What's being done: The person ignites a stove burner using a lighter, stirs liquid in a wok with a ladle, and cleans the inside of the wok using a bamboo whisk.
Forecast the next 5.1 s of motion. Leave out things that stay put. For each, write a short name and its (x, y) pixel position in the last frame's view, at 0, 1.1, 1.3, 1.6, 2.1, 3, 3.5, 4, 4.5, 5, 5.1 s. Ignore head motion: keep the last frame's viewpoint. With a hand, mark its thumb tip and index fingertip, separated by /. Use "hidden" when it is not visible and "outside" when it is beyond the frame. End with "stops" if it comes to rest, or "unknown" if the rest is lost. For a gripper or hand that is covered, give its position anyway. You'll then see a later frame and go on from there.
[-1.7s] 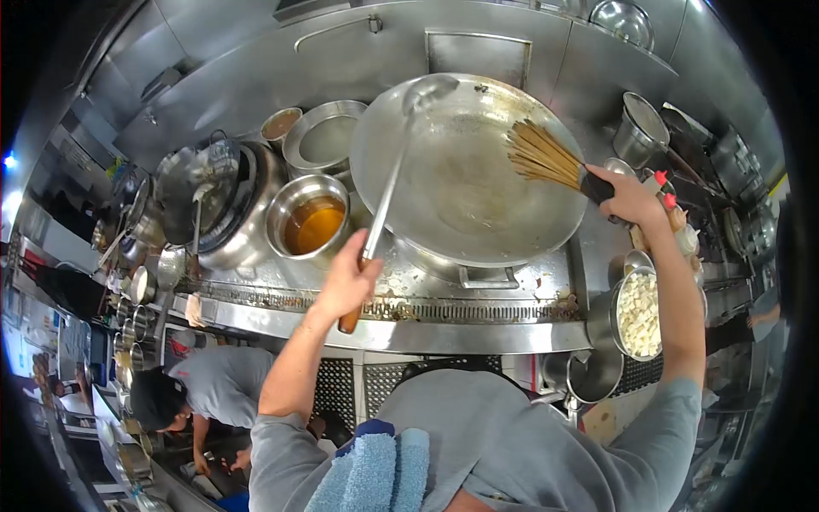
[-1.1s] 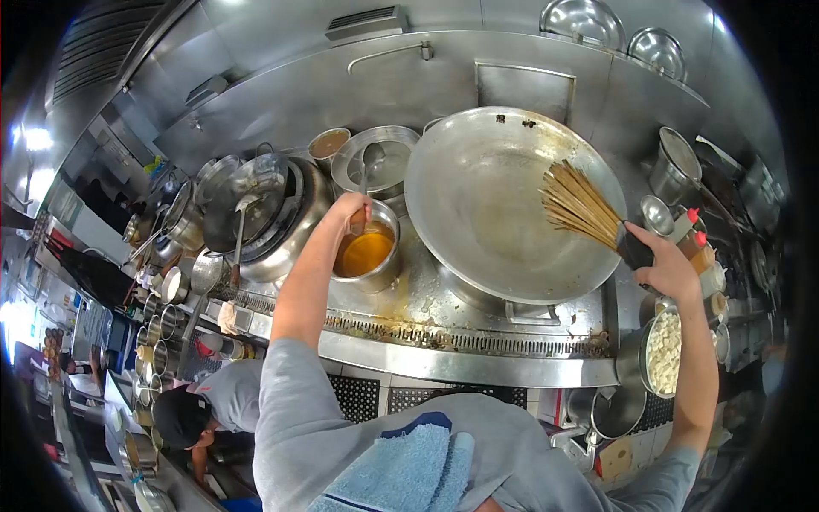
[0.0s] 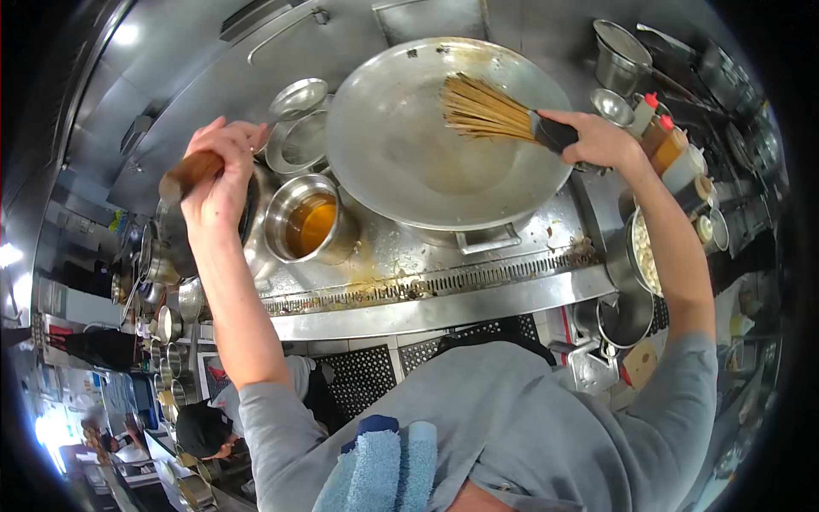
steel ladle with wooden handle: (262, 128) (414, 196) (426, 210) (429, 212) (417, 198) (401, 200) (402, 185) (398, 184) (386, 184) (388, 191) (395, 192)
bamboo wok whisk: (505, 115) (526, 100) (483, 103) (463, 129) (449, 98) (471, 125) (482, 97) (447, 122) (456, 146) (458, 93) (440, 89)
left hand: (210, 123)/(271, 113) (424, 244)/(421, 234) (406, 229)/(431, 226) (416, 241)/(440, 231) (424, 234)/(422, 235) (404, 227)/(407, 233) (363, 236)/(364, 212) (366, 221)/(366, 200) (361, 230)/(359, 211) (393, 237)/(386, 239) (402, 222)/(395, 229)
right hand: (572, 161)/(543, 112) (588, 142)/(563, 98) (546, 138)/(519, 97) (519, 138)/(489, 118) (513, 133)/(492, 91) (520, 142)/(497, 111) (545, 132)/(514, 88) (521, 161)/(488, 111) (523, 184)/(493, 142) (519, 125)/(491, 84) (509, 126)/(475, 80)

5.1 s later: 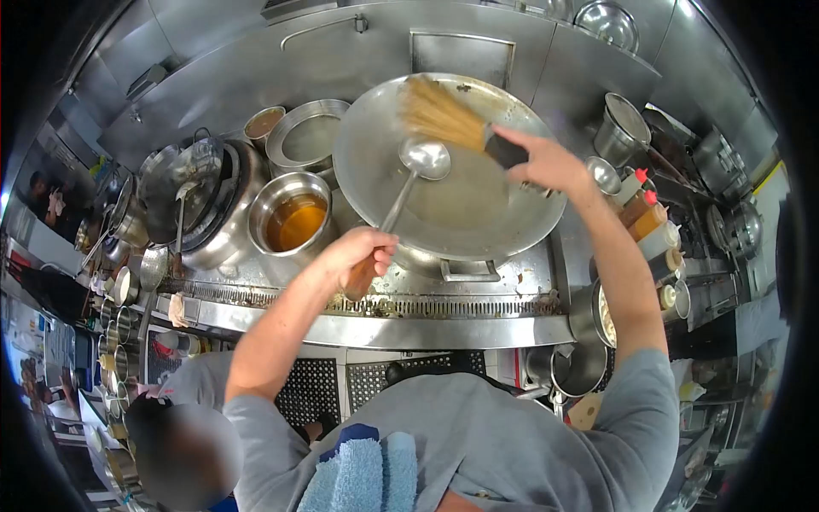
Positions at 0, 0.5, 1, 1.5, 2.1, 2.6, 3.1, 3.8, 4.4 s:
steel ladle with wooden handle: (397, 209) (402, 224) (342, 198) (267, 248) (274, 242) stops
bamboo wok whisk: (463, 125) (459, 171) (500, 149) (475, 187) (435, 182) (463, 121) (418, 124) (395, 138) (388, 133)
left hand: (398, 238)/(390, 244) (414, 250)/(417, 256) (315, 282)/(305, 261) (269, 310)/(259, 300) (436, 271)/(438, 260) (499, 282)/(476, 287) (465, 279)/(439, 283) (435, 273)/(411, 273) (430, 272)/(406, 271)
right hand: (515, 173)/(496, 126) (509, 195)/(488, 168) (555, 195)/(547, 148) (537, 219)/(509, 177) (476, 210)/(460, 180) (491, 152)/(482, 124) (424, 165)/(432, 143) (426, 175)/(424, 141) (418, 173)/(413, 134)

